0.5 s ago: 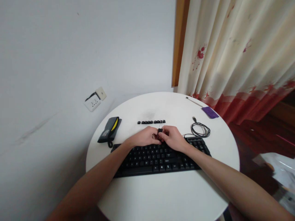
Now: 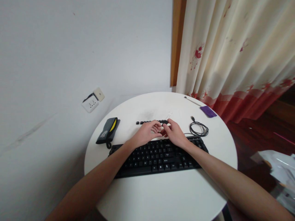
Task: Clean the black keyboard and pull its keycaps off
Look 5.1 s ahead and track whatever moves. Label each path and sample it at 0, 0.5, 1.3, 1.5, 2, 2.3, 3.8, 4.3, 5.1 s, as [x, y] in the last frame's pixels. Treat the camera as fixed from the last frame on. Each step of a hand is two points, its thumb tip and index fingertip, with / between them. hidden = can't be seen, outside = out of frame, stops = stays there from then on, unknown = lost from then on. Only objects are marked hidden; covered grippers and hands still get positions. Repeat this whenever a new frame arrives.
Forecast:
wire keycap puller with black handle: [165, 124] [168, 120] [189, 107] [188, 107] [184, 108] [165, 123] [166, 123] [168, 120] [168, 120]
black keycap: [161, 130] [164, 131] [168, 121] [167, 120] hidden hidden hidden hidden hidden
left hand: [163, 136]/[162, 128] [164, 133]/[168, 131] [169, 124]/[169, 123] [168, 123]/[168, 121] [168, 120]/[166, 117] [160, 120]/[163, 120] [165, 136]/[165, 131] [165, 134]/[167, 132] [166, 133]/[167, 132]
right hand: [163, 125]/[164, 127] [165, 122]/[166, 125] [187, 106]/[186, 110] [186, 106]/[185, 110] [182, 108]/[181, 111] [164, 127]/[164, 129] [164, 126]/[165, 128] [165, 123]/[165, 125] [166, 123]/[166, 126]

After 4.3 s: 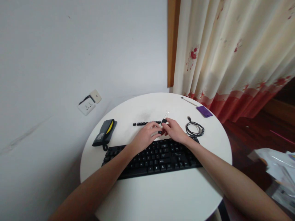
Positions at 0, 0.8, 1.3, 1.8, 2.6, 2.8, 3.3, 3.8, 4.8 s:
wire keycap puller with black handle: [164, 121] [164, 121] [165, 120] [180, 110] [181, 108] [181, 108] [181, 108] [180, 109] [162, 126]
black keycap: [160, 132] [161, 132] [161, 131] [159, 131] [169, 121] [169, 122] [168, 121] [167, 120] hidden
left hand: [161, 135]/[163, 132] [162, 134]/[163, 132] [161, 133]/[163, 131] [160, 133]/[161, 132] [171, 124]/[171, 122] [170, 123]/[171, 122] [169, 123]/[168, 121] [168, 123]/[167, 121] [158, 132]/[160, 136]
right hand: [161, 124]/[161, 126] [162, 124]/[162, 127] [162, 123]/[163, 126] [178, 109]/[177, 112] [180, 108]/[179, 111] [180, 108]/[179, 111] [179, 108]/[177, 112] [178, 109]/[177, 113] [161, 129]/[162, 134]

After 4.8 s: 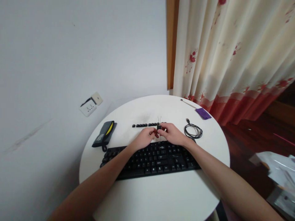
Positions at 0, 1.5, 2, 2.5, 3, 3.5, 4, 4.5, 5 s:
wire keycap puller with black handle: [159, 128] [161, 128] [162, 123] [170, 116] [184, 108] [182, 108] [182, 108] stops
black keycap: hidden [160, 138] [159, 133] [157, 128] [168, 126] [168, 122] stops
left hand: [156, 133]/[158, 137] [162, 142]/[163, 140] [160, 136]/[163, 135] [158, 131]/[159, 128] [170, 129]/[170, 127] [169, 125]/[168, 123] [168, 125]/[167, 123] [169, 124]/[168, 123] [156, 109]/[157, 110]
right hand: [159, 131]/[159, 136] [159, 131]/[162, 136] [159, 125]/[160, 129] [167, 117]/[167, 121] [182, 107]/[180, 111] [180, 108]/[178, 111] stops

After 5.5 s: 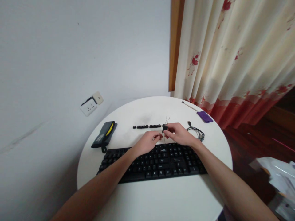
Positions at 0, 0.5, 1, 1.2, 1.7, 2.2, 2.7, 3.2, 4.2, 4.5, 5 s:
wire keycap puller with black handle: [165, 129] [164, 139] [167, 135] [167, 134] [168, 130] [168, 124] [168, 123] [186, 113] [189, 111] [188, 111] [173, 128]
black keycap: hidden hidden hidden hidden [165, 139] [163, 135] [165, 135] [161, 134] [172, 124] stops
left hand: [161, 136]/[164, 140] [162, 144]/[164, 149] [167, 148]/[166, 146] [167, 147]/[166, 146] [168, 144]/[169, 145] [165, 137]/[164, 134] [165, 138]/[168, 135] [161, 135]/[161, 134] [173, 127]/[172, 124] [173, 126]/[172, 120] [169, 138]/[171, 140]
right hand: [165, 132]/[165, 137] [166, 142]/[167, 146] [165, 139]/[168, 143] [165, 138]/[168, 142] [163, 133]/[167, 138] [163, 125]/[165, 132] [165, 125]/[166, 131] [182, 111]/[180, 116] [186, 109]/[182, 115] [185, 110]/[182, 115] [171, 131]/[173, 134]

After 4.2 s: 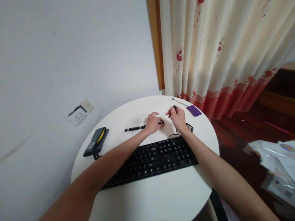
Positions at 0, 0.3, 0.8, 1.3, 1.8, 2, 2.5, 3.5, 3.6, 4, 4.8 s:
wire keycap puller with black handle: [174, 108] [174, 109] [159, 127] [157, 135] [159, 131] [158, 129] [157, 123] [174, 110] [174, 109] [176, 108] [171, 109]
black keycap: hidden hidden hidden hidden hidden [155, 139] [153, 135] [153, 136] [153, 135] [168, 126] [167, 123]
left hand: [164, 125]/[163, 123] [163, 124]/[162, 119] [158, 137]/[161, 139] [157, 142]/[161, 145] [162, 145]/[163, 144] [162, 142]/[162, 142] [157, 137]/[159, 134] [156, 138]/[157, 137] [157, 138]/[157, 137] [169, 129]/[169, 128] [165, 122]/[163, 117]
right hand: [171, 107]/[168, 113] [171, 107]/[168, 113] [158, 130]/[160, 133] [156, 139]/[160, 143] [157, 134]/[161, 138] [156, 130]/[160, 135] [154, 125]/[157, 130] [171, 108]/[170, 112] [171, 108]/[170, 112] [174, 106]/[172, 111] [170, 109]/[170, 115]

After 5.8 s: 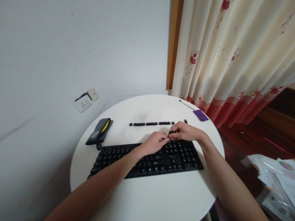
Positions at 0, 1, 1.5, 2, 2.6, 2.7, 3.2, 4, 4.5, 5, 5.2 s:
wire keycap puller with black handle: [171, 133] [168, 122] [170, 117] [194, 106] [194, 106] [193, 106] [191, 107] [173, 129] [172, 131] [169, 123] [170, 121]
black keycap: hidden [166, 133] [167, 130] [177, 125] [176, 122] [175, 122] [176, 122] hidden hidden hidden hidden
black keycap: hidden hidden hidden hidden hidden hidden hidden hidden [172, 141] [169, 135] [168, 133]
left hand: [170, 139]/[170, 144] [167, 136]/[168, 133] [166, 132]/[167, 129] [177, 129]/[178, 126] [177, 124]/[176, 122] [176, 124]/[175, 122] [175, 124]/[173, 119] [169, 139]/[171, 144] [174, 144]/[174, 142] [172, 139]/[168, 132] [171, 137]/[172, 132]
right hand: [170, 137]/[176, 141] [164, 124]/[167, 129] [168, 119]/[169, 124] [193, 104]/[188, 109] [193, 104]/[189, 109] [192, 105]/[189, 109] [190, 105]/[186, 109] [171, 133]/[173, 137] [171, 136]/[174, 139] [167, 127]/[170, 131] [168, 125]/[170, 128]

